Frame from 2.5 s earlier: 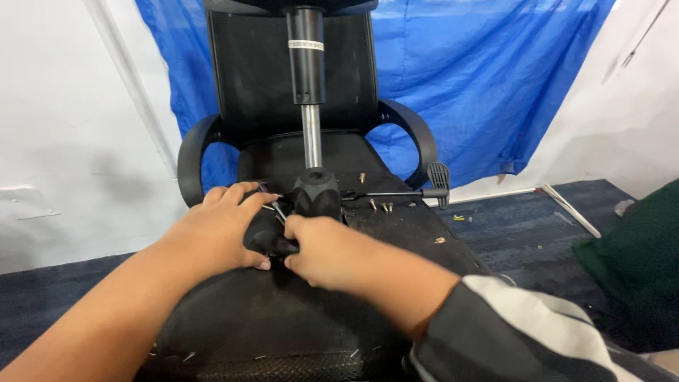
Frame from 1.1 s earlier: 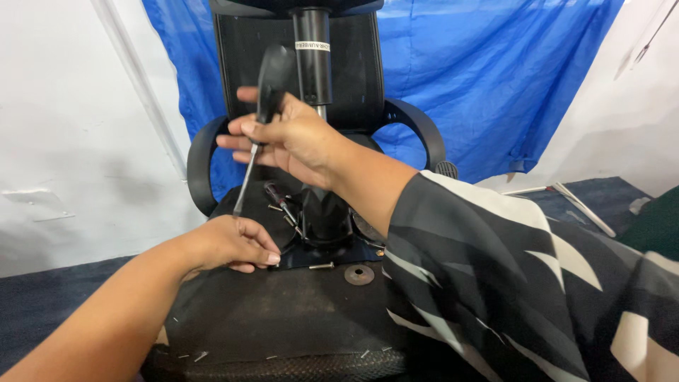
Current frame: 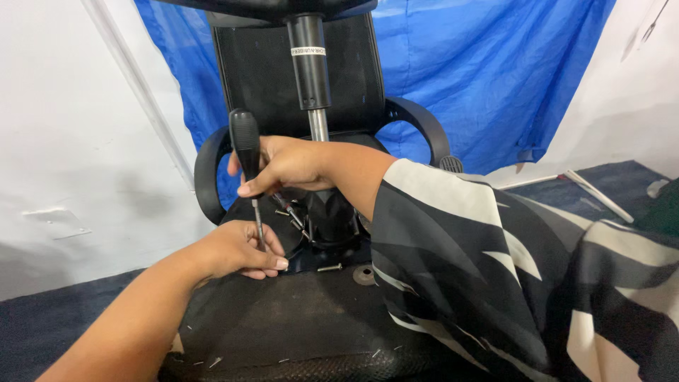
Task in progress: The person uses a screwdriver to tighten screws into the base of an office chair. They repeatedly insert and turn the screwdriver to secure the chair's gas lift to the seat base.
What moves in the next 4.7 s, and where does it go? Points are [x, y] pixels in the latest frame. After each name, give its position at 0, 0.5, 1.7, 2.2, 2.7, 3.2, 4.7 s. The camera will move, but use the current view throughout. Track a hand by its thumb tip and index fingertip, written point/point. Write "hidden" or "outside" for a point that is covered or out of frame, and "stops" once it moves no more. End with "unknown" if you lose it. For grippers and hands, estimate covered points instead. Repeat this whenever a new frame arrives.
black-handled screwdriver: [249, 164] [266, 155] [257, 162] [248, 165] [253, 164] [257, 162] [261, 165]
right hand: [243, 192]/[232, 166] [256, 171]/[259, 92] [257, 172]/[242, 132] [245, 177]/[238, 154] [242, 184]/[250, 159] [245, 180]/[243, 153] [255, 164]/[246, 143]

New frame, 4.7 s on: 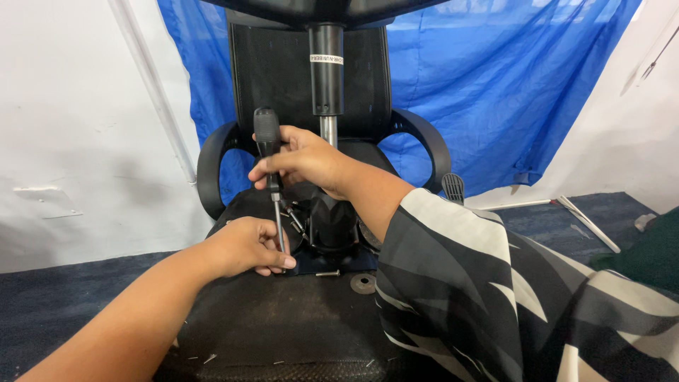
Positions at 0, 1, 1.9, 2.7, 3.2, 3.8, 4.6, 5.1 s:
black-handled screwdriver: [272, 166] [261, 165] stops
right hand: [266, 164]/[257, 142] [254, 184]/[260, 170] [249, 185]/[254, 166] [252, 181]/[250, 149] [246, 185]/[254, 142] [254, 175]/[248, 161] [252, 184]/[247, 172] [243, 192]/[253, 165]

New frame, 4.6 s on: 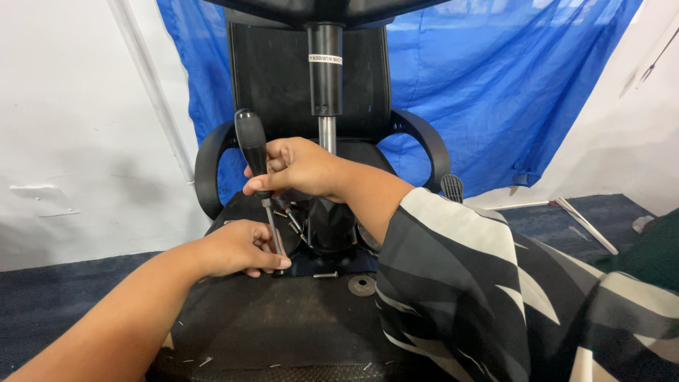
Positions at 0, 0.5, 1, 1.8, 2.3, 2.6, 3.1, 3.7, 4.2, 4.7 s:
right hand: [252, 185]/[248, 173] [243, 193]/[253, 166] [244, 194]/[260, 164] [258, 187]/[248, 161] [252, 189]/[250, 155] [245, 193]/[251, 153] [254, 188]/[246, 166] [243, 198]/[247, 170] [254, 187]/[248, 166] [254, 185]/[243, 169]

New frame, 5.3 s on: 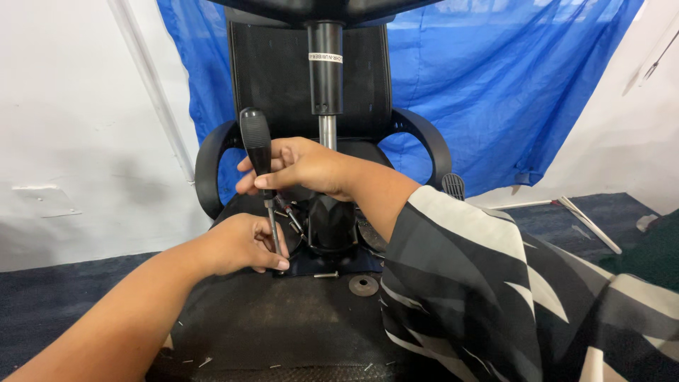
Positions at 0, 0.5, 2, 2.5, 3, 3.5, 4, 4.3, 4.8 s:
black-handled screwdriver: [261, 163] [250, 167] [239, 169] [240, 169] [244, 168] [256, 175] [272, 146] [272, 148] [265, 157]
left hand: [284, 265]/[282, 257] [248, 152]/[229, 122] [239, 143]/[223, 112] [238, 139]/[223, 114] [237, 138]/[230, 111] [252, 163]/[235, 125] [279, 270]/[275, 263] [282, 262]/[280, 262] [276, 260]/[279, 258]
right hand: [257, 185]/[242, 170] [251, 191]/[243, 181] [242, 201]/[258, 193] [241, 207]/[268, 186] [240, 202]/[251, 197] [246, 199]/[251, 194] [256, 153]/[266, 157] [252, 157]/[261, 159] [250, 172]/[257, 167]

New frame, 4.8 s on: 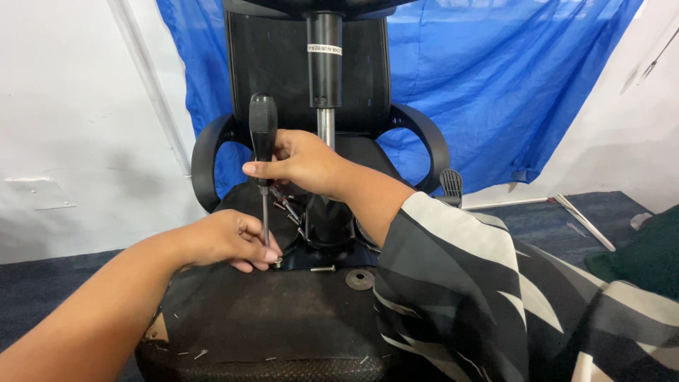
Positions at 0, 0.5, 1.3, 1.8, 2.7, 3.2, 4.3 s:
black-handled screwdriver: [263, 154] [261, 157] [255, 161] [251, 162] [256, 161] stops
left hand: [273, 257]/[276, 255] [278, 260]/[278, 253] [279, 265]/[280, 260] [281, 264]/[280, 260] [260, 162]/[244, 137] [268, 171]/[250, 166] [258, 171]/[247, 139]
right hand: [248, 169]/[255, 164] [246, 177]/[254, 169] [254, 184]/[239, 164] [252, 185]/[239, 169] [246, 195]/[239, 160] [251, 201]/[243, 165] [254, 202]/[241, 155]

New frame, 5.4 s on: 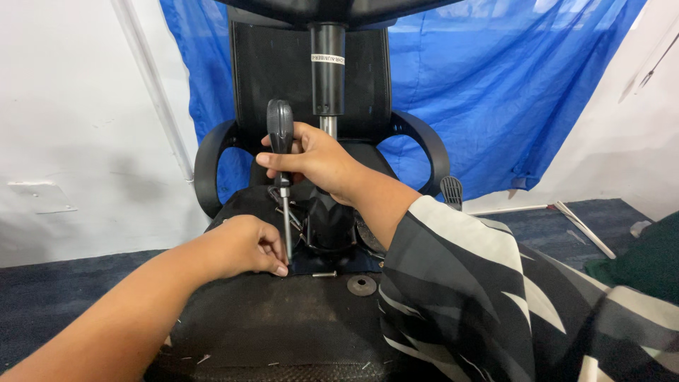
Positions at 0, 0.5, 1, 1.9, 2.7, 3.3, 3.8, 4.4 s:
black-handled screwdriver: [282, 156] [278, 162] [275, 163] [271, 162] [270, 161] [263, 165] [260, 165] [267, 162]
right hand: [261, 161]/[264, 145] [259, 173]/[259, 149] [256, 179]/[255, 144] [270, 170]/[262, 150] [268, 170]/[259, 152] [266, 176]/[256, 151] [255, 182]/[256, 155] [264, 177]/[255, 146]

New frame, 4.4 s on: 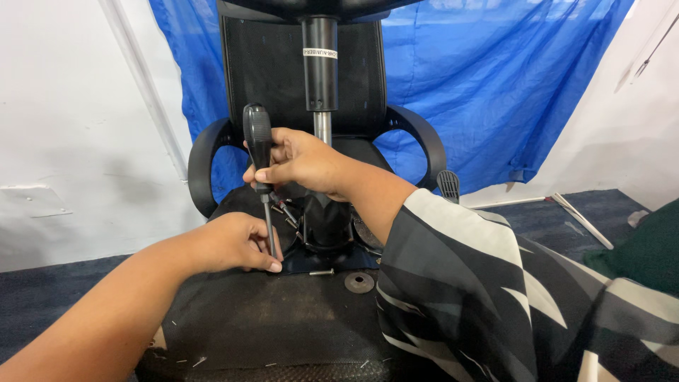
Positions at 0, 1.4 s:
right hand: [259, 176]/[249, 144] [244, 191]/[251, 155]

